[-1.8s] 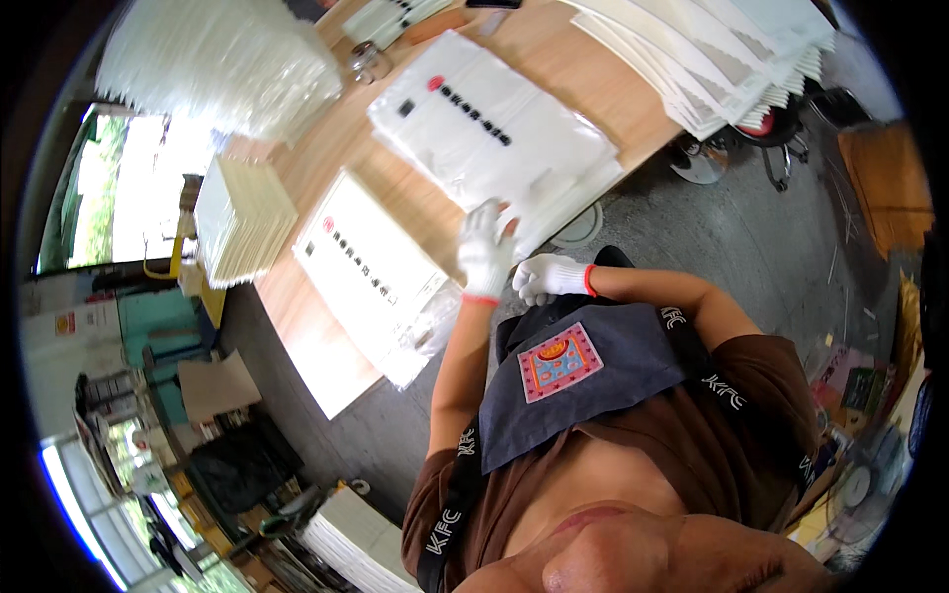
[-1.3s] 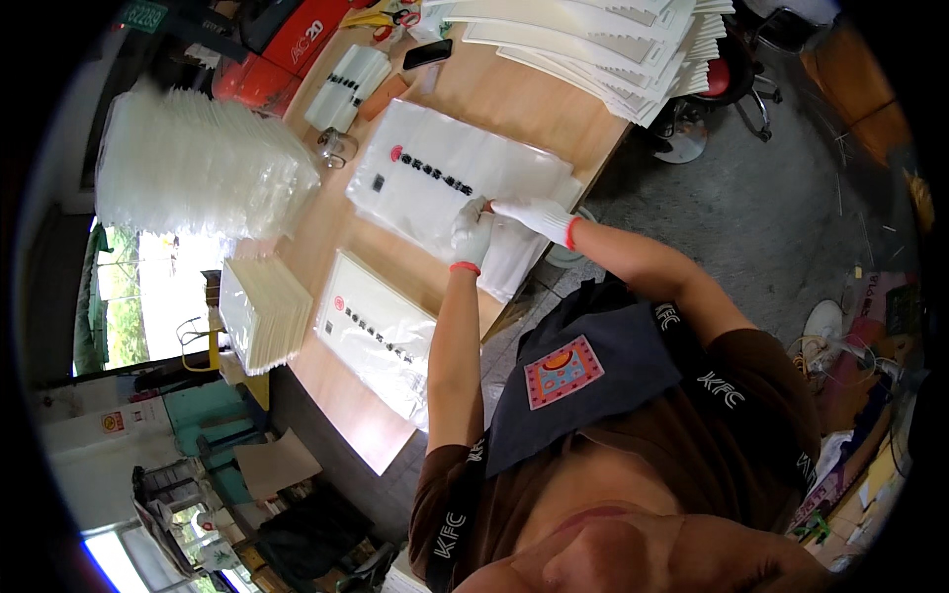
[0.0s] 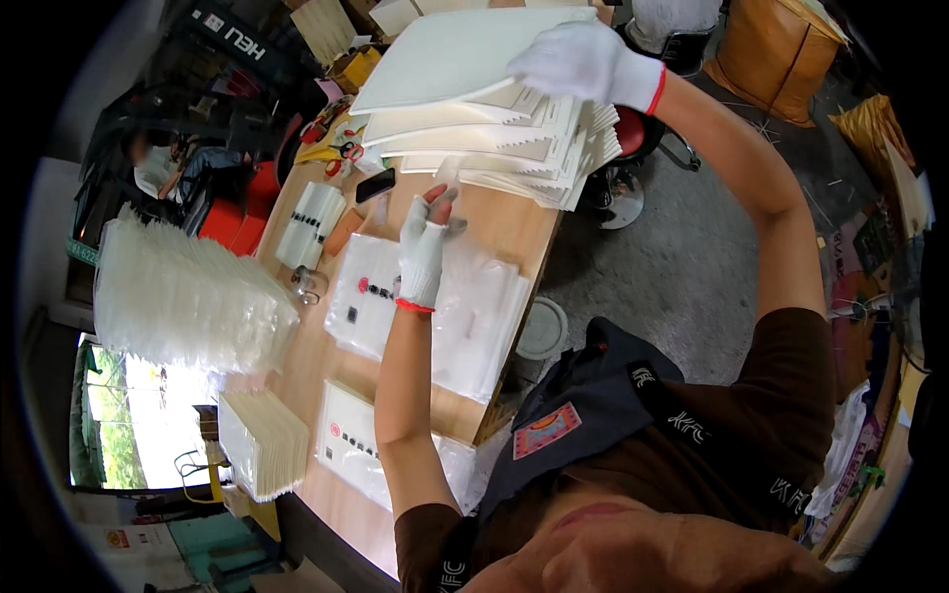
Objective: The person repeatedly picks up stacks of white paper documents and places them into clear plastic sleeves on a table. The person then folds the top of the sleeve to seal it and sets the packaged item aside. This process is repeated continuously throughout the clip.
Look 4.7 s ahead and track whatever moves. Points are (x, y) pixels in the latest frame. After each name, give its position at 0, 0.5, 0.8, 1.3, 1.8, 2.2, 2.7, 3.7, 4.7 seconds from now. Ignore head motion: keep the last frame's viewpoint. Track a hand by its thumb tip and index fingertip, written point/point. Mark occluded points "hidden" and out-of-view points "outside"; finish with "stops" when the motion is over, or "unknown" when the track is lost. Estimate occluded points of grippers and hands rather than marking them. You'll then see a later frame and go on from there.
clear printed plastic sleeve: (442, 274) (409, 351) (426, 305) (400, 337) (352, 345) (383, 306) (411, 320) (432, 342) (357, 460)
stack of white paper documents: (467, 59) (448, 190) (458, 165) (489, 291) (466, 309) (446, 299) (465, 342) (427, 331) (352, 457)
left hand: (435, 205)/(440, 190) (381, 235)/(390, 226) (486, 270)/(452, 228) (376, 300)/(372, 268) (491, 348)/(488, 315) (510, 298)/(518, 273) (479, 382)/(477, 383) (478, 417)/(480, 408) (451, 379)/(441, 368)
right hand: (537, 104)/(512, 83) (512, 176)/(490, 131) (510, 227)/(510, 206) (566, 275)/(567, 262) (516, 299)/(509, 290) (473, 316)/(467, 305) (529, 293)/(530, 282) (542, 330)/(535, 333) (509, 405)/(508, 404)

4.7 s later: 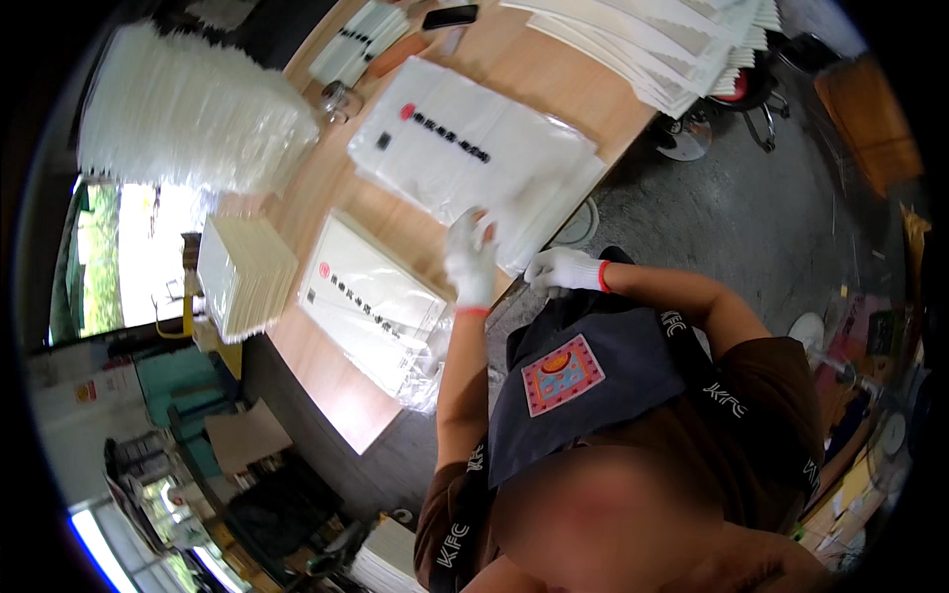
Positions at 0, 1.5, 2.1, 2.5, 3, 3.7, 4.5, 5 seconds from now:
clear printed plastic sleeve: (472, 160) (488, 129) (522, 148) (561, 155) (490, 118) (482, 129) (498, 156) (528, 206)
stack of white paper documents: outside outside outside outside (574, 114) (580, 174) (538, 195) (523, 197)
left hand: (483, 236)/(477, 220) (524, 138)/(524, 115) (518, 15)/(537, 18) (586, 102)/(570, 42) (437, 86)/(455, 51) (595, 196)/(614, 184) (520, 246)/(515, 240) (514, 321)/(509, 325)
right hand: (535, 286)/(532, 284) (676, 79)/(667, 56) (663, 98)/(663, 61) (626, 88)/(626, 35) (654, 155)/(654, 137) (587, 171)/(568, 167) (611, 178)/(620, 173) (650, 269)/(659, 265)

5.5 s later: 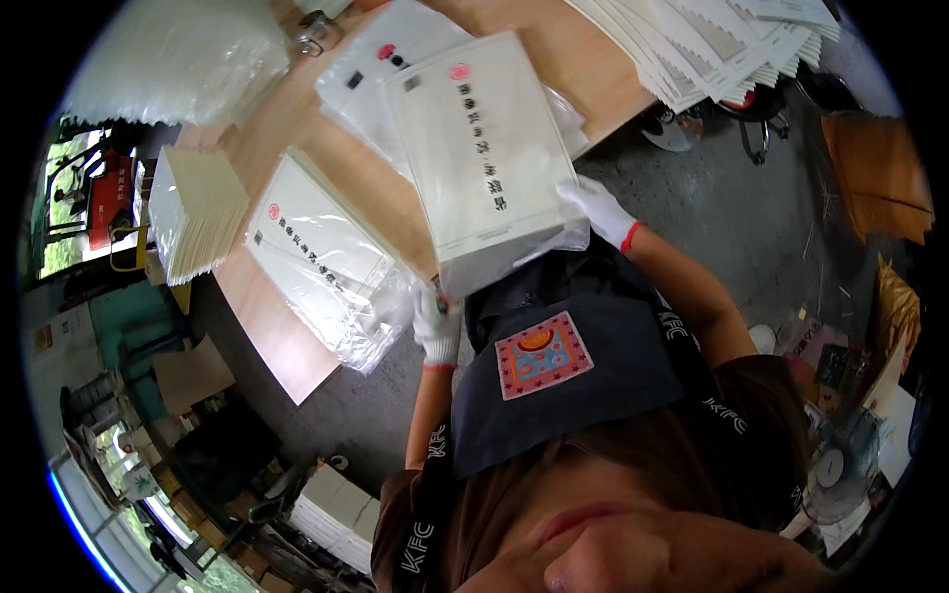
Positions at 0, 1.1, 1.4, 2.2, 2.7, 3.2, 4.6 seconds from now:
clear printed plastic sleeve: (486, 166) (319, 266) stops
stack of white paper documents: (482, 148) (308, 253) stops
clear printed plastic sleeve: (378, 89) (378, 89) (378, 89) (446, 109) (461, 105) (462, 95) (520, 104)
left hand: (447, 297)/(442, 297) (347, 335)/(320, 336) (338, 306)/(307, 299) (469, 117)/(469, 116) (520, 133)/(538, 113) (510, 123)/(515, 102) (588, 127)/(580, 51)
right hand: (563, 183)/(552, 186) (377, 264)/(391, 246) (484, 214)/(480, 191) (499, 126)/(495, 133) (534, 135)/(523, 143) (598, 126)/(593, 110) (635, 84)/(633, 62)

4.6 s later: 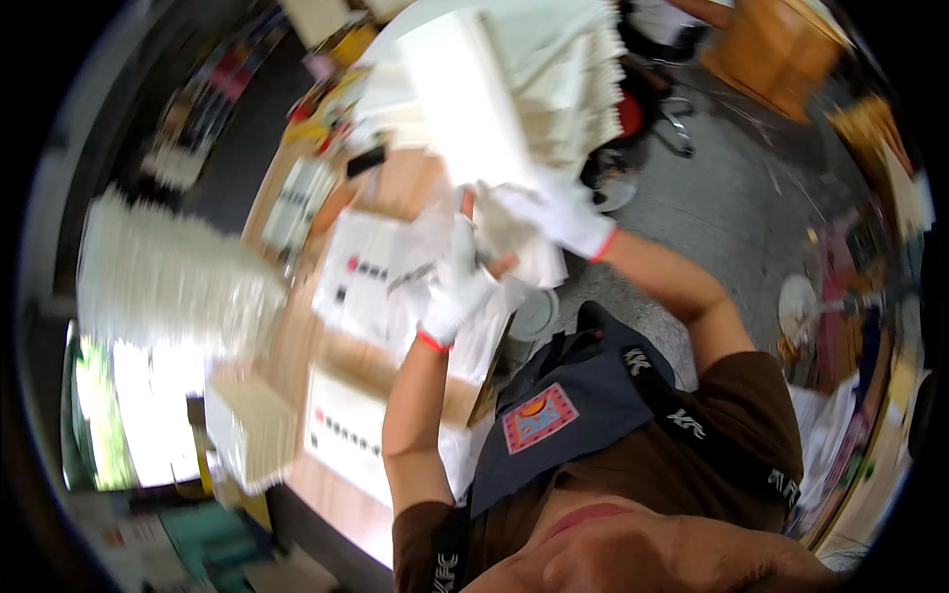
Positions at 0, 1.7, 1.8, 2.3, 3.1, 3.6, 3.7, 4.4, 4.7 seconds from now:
clear printed plastic sleeve: (445, 267) (394, 298) (410, 307) (462, 338) (456, 326) (444, 327) (416, 355) (367, 446) (367, 446)
stack of white paper documents: (477, 126) (472, 317) (456, 335) (457, 337) (443, 311) (434, 315) (407, 345) (361, 441) (361, 441)
left hand: (497, 253)/(462, 203) (475, 319)/(475, 302) (513, 336)/(510, 323) (488, 419)/(485, 421) (507, 455)/(502, 456) (453, 412)/(441, 410) (434, 439)/(421, 433) (400, 480)/(373, 478) (462, 315)/(453, 311)
right hand: (501, 204)/(496, 187) (505, 327)/(488, 316) (510, 302)/(498, 284) (577, 318)/(583, 308) (523, 299)/(517, 303) (545, 309)/(540, 311) (514, 341)/(517, 343) (491, 423)/(488, 419) (538, 343)/(535, 338)

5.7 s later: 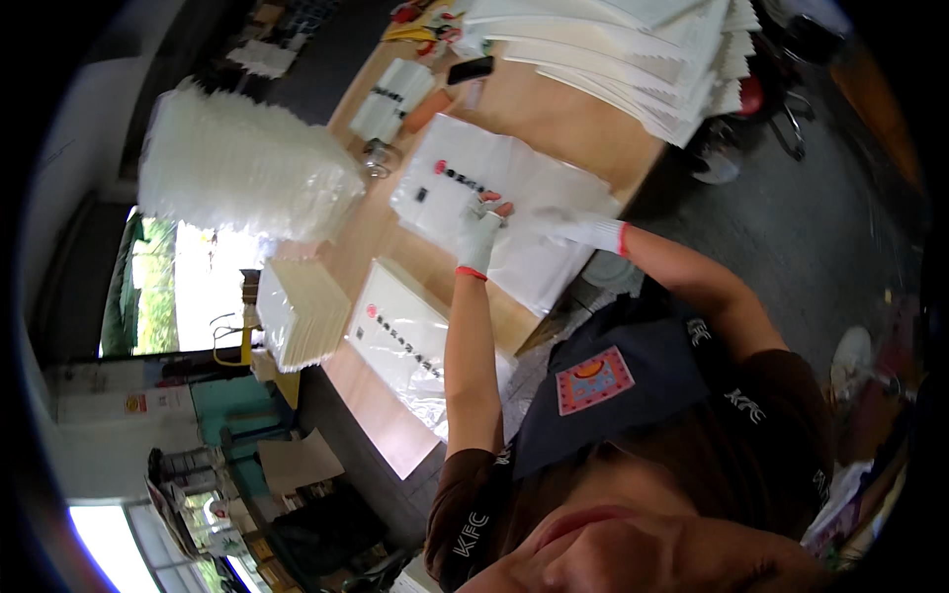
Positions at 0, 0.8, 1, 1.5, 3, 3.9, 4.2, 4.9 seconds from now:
clear printed plastic sleeve: (501, 208) (489, 193) (502, 202) (501, 199) (560, 179) (481, 215) (431, 227) (480, 248)
stack of white paper documents: hidden hidden hidden hidden outside (530, 183) (568, 236) (515, 271)
left hand: (506, 207)/(497, 200) (498, 193)/(499, 200) (539, 207)/(534, 212) (499, 200)/(502, 198) (534, 55)/(558, 58) (421, 181)/(437, 155) (557, 273)/(556, 242) (588, 305)/(587, 297)
right hand: (535, 220)/(534, 228) (565, 208)/(571, 209) (545, 201)/(547, 193) (580, 211)/(590, 205) (632, 93)/(629, 83) (635, 198)/(637, 182) (595, 213)/(591, 209) (613, 249)/(610, 223)

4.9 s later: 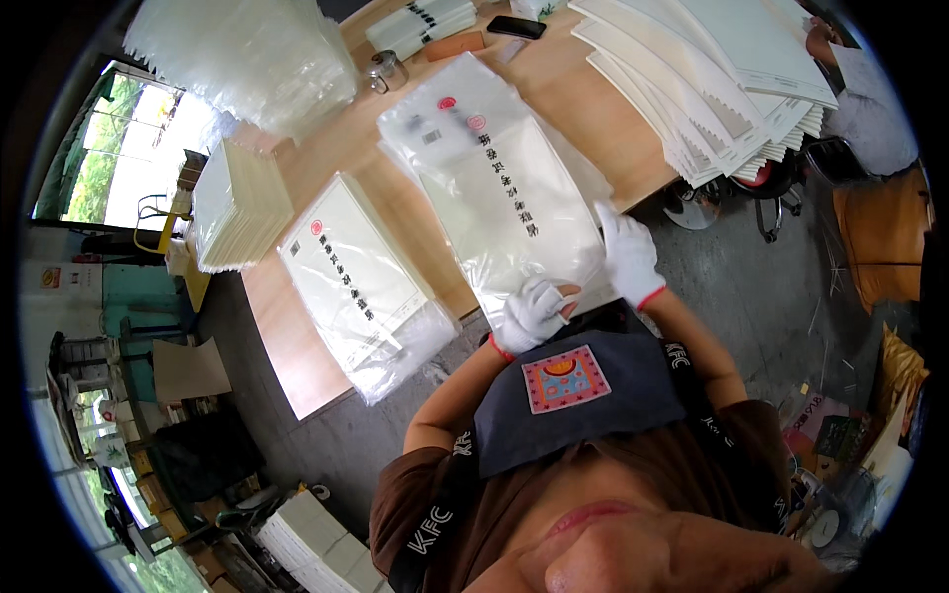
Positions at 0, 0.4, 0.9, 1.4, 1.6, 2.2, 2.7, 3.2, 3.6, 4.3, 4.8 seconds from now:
clear printed plastic sleeve: (507, 200) (521, 233) (502, 224) (328, 296) (340, 297) (394, 278) stops
stack of white paper documents: (526, 237) (518, 220) (500, 205) (313, 281) (329, 285) (379, 268) stops
clear printed plastic sleeve: (423, 126) (423, 126) (423, 126) (423, 126) (423, 126) (517, 163) (531, 164) (659, 160) (585, 161) (574, 182) (531, 154)
stack of white paper documents: (764, 44) (764, 44) (764, 44) (764, 44) (764, 44) (764, 44) (764, 44) (764, 44) (734, 20) (659, 89) (598, 152)
left hand: (552, 293)/(556, 286) (499, 361)/(491, 365) (486, 310)/(494, 312) (339, 371)/(343, 368) (342, 379)/(333, 382) (524, 204)/(528, 202) (476, 131)/(475, 121) (585, 206)/(595, 193) (598, 117)/(602, 107) (587, 119)/(591, 88) (488, 101)/(503, 76)
right hand: (596, 250)/(603, 225) (630, 315)/(637, 314) (619, 255)/(615, 255) (416, 287)/(430, 288) (423, 305)/(428, 294) (544, 267)/(541, 269) (559, 196)/(567, 201) (552, 267)/(551, 261) (739, 83)/(740, 66) (695, 144)/(704, 99) (667, 220)/(680, 214)

